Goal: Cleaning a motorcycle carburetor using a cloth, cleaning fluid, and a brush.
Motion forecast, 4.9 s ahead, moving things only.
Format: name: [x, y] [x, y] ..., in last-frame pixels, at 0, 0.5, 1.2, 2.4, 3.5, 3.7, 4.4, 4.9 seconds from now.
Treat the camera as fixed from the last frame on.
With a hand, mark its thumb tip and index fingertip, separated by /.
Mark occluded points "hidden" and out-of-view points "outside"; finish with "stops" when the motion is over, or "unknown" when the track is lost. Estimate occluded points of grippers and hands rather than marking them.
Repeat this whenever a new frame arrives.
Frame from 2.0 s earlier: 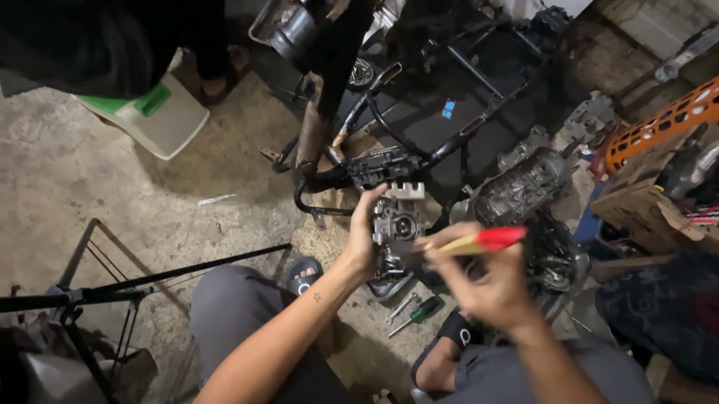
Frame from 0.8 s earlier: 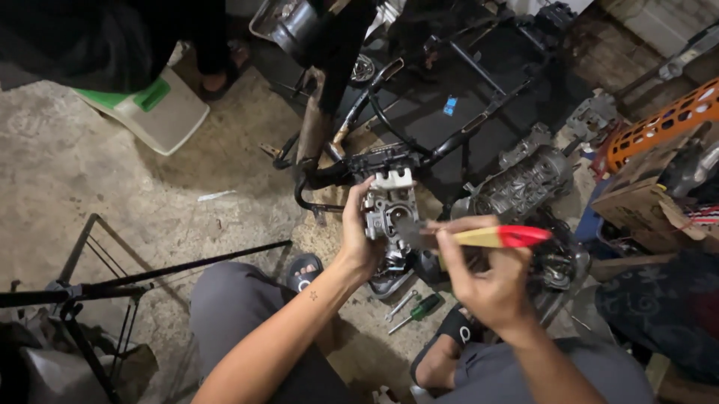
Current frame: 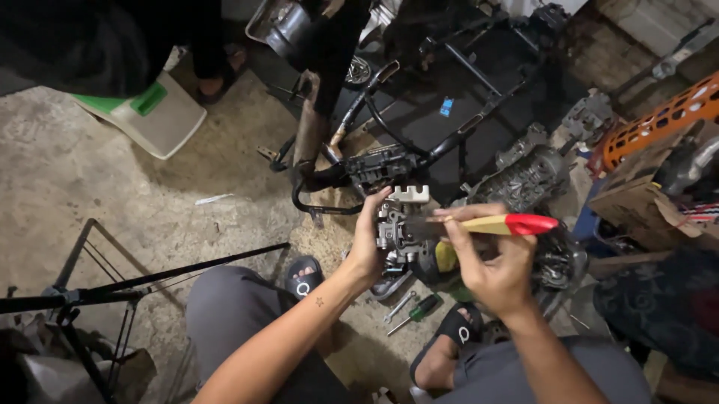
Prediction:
paintbrush with red-tipped wooden handle: [481, 226] [471, 228] [509, 216] [443, 252] [520, 217] [554, 221] [470, 268] [481, 242]
left hand: [383, 185]/[405, 196] [385, 187]/[404, 201] [381, 186]/[397, 192] [383, 192]/[415, 215] [402, 199]/[424, 209] [397, 196]/[423, 203] [402, 193]/[414, 209] [385, 179]/[403, 195]
right hand: [448, 214]/[454, 217] [440, 226]/[444, 227] [475, 207]/[482, 206] [433, 264]/[420, 235] [485, 210]/[491, 206] [516, 206]/[527, 204] [441, 243]/[441, 248] [449, 224]/[452, 229]

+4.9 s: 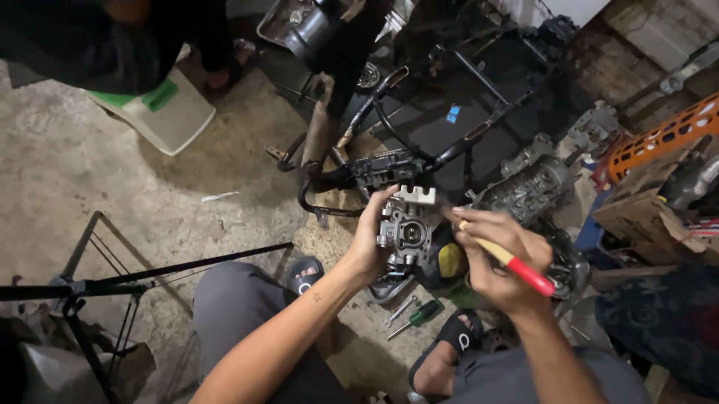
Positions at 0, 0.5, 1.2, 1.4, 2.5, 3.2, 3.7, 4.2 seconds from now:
paintbrush with red-tipped wooden handle: [490, 247] [471, 253] [468, 246] [494, 242] [476, 263] [455, 262] [442, 273] [452, 261]
left hand: [394, 182]/[411, 199] [388, 197]/[410, 188] [388, 191]/[407, 199] [393, 192]/[412, 207] [378, 192]/[396, 185] [379, 179]/[408, 198] [381, 187]/[407, 205] [382, 179]/[408, 196]
right hand: [458, 228]/[461, 233] [433, 249]/[440, 241] [444, 247]/[446, 238] [455, 241]/[464, 229] [438, 259]/[436, 249] [442, 243]/[428, 230] [433, 253]/[422, 244] [431, 241]/[422, 238]

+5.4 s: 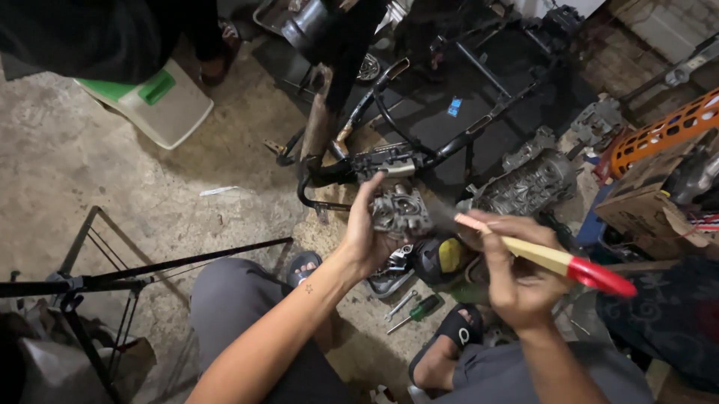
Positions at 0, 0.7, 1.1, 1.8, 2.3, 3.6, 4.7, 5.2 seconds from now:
silver metal carburetor: [399, 206] [406, 214] [407, 212] [411, 194] [423, 189] [372, 195] [386, 215] [379, 211]
paintbrush with red-tipped wooden handle: [530, 251] [441, 268] [438, 270] [511, 271] [490, 284] [587, 259] [439, 232] [444, 242]
clear plastic bottle with red cap: hidden hidden hidden [471, 291] [471, 291] [517, 230] [439, 301] [440, 309]
left hand: [381, 175]/[409, 191] [390, 187]/[409, 201] [384, 190]/[403, 207] [394, 159]/[431, 189] [406, 153]/[444, 185] [354, 173]/[387, 188] [378, 192]/[396, 212] [364, 183]/[391, 205]
right hand: [485, 238]/[493, 227] [416, 254]/[420, 241] [410, 257]/[405, 248] [489, 298]/[516, 290] [481, 299]/[496, 291] [559, 206]/[526, 194] [395, 251]/[395, 255] [408, 254]/[409, 262]

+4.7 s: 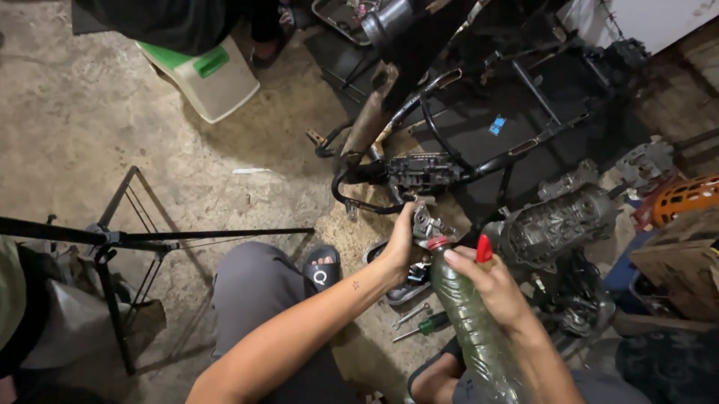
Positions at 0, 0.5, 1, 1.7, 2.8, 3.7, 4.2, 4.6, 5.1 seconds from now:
silver metal carburetor: [426, 223] [420, 218] [421, 212] [431, 211] [449, 225] [447, 227] [441, 217] [439, 213] [437, 208]
paintbrush with red-tipped wooden handle: [484, 251] [487, 262] [531, 268] [501, 297] [506, 259] [515, 266] [486, 273] [490, 275] [538, 285]
clear plastic bottle with red cap: [474, 321] [473, 329] [487, 292] [482, 317] hidden hidden hidden hidden hidden
left hand: [423, 200]/[436, 222] [410, 188]/[432, 214] [409, 185]/[435, 211] [421, 183]/[449, 210] [441, 196]/[465, 220] [436, 196]/[460, 221] [429, 193]/[454, 213] [428, 191]/[449, 210] [430, 186]/[450, 207]
right hand: [436, 262]/[433, 266] [448, 267]/[445, 275] [490, 280]/[511, 273] [488, 313]/[496, 299] [480, 244]/[485, 238] [485, 248]/[482, 242] [468, 257]/[466, 249] [471, 261]/[467, 253] [501, 262]/[495, 258]

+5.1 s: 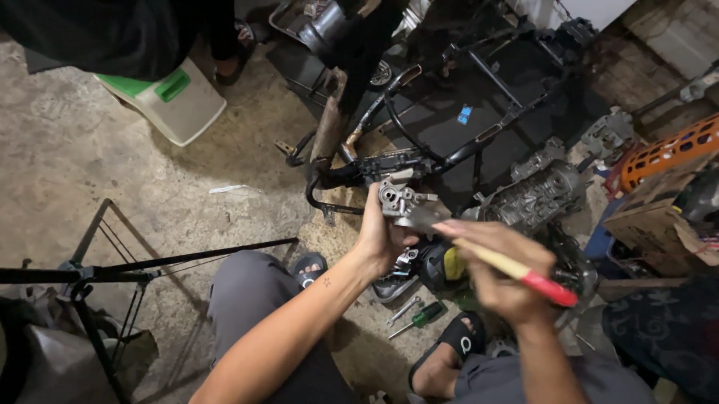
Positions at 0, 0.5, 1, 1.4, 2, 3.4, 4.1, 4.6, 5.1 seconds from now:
silver metal carburetor: [401, 199] [404, 199] [401, 200] [402, 200] [423, 211] [417, 211] [409, 203] [413, 209] [409, 203]
paintbrush with red-tipped wooden handle: [492, 258] [473, 258] [511, 254] [467, 269] [462, 273] [477, 260] [472, 264] [482, 283] [457, 278]
left hand: [390, 178]/[414, 197] [395, 174]/[427, 191] [386, 176]/[423, 195] [389, 173]/[424, 190] [398, 184]/[416, 185] [400, 186]/[418, 199] [381, 182]/[433, 200] [392, 183]/[411, 193] [380, 180]/[428, 201]
right hand: [456, 241]/[450, 238] [447, 247]/[441, 241] [473, 240]/[470, 232] [441, 250]/[433, 244] [435, 254]/[430, 241] [453, 252]/[453, 242] [443, 257]/[440, 247] [445, 259]/[447, 246] [436, 259]/[434, 241]

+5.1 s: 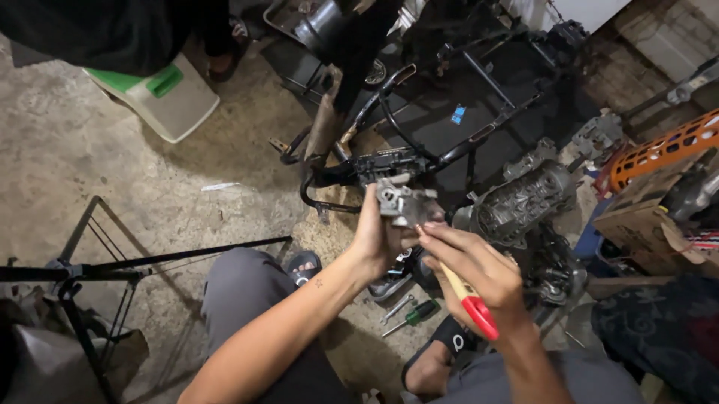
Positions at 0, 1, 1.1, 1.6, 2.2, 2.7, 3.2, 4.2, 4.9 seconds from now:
silver metal carburetor: [403, 202] [391, 196] [392, 199] [405, 207] [414, 209] [409, 208] [403, 204] [406, 209] [447, 238]
paintbrush with red-tipped wooden handle: [452, 276] [426, 287] [425, 294] [465, 265] [459, 267] [455, 277] [459, 271] [532, 244] [549, 257]
left hand: [375, 179]/[423, 201] [361, 171]/[415, 187] [364, 173]/[400, 193] [382, 177]/[408, 192] [400, 181]/[410, 199] [389, 178]/[407, 187] [384, 177]/[406, 182] [392, 182]/[411, 187] [430, 192]/[461, 198]
right hand: [431, 258]/[428, 239] [412, 268]/[407, 252] [408, 276]/[399, 262] [440, 255]/[438, 251] [434, 248]/[438, 239] [430, 250]/[428, 239] [437, 245]/[444, 234] [499, 227]/[497, 229] [503, 246]/[508, 241]

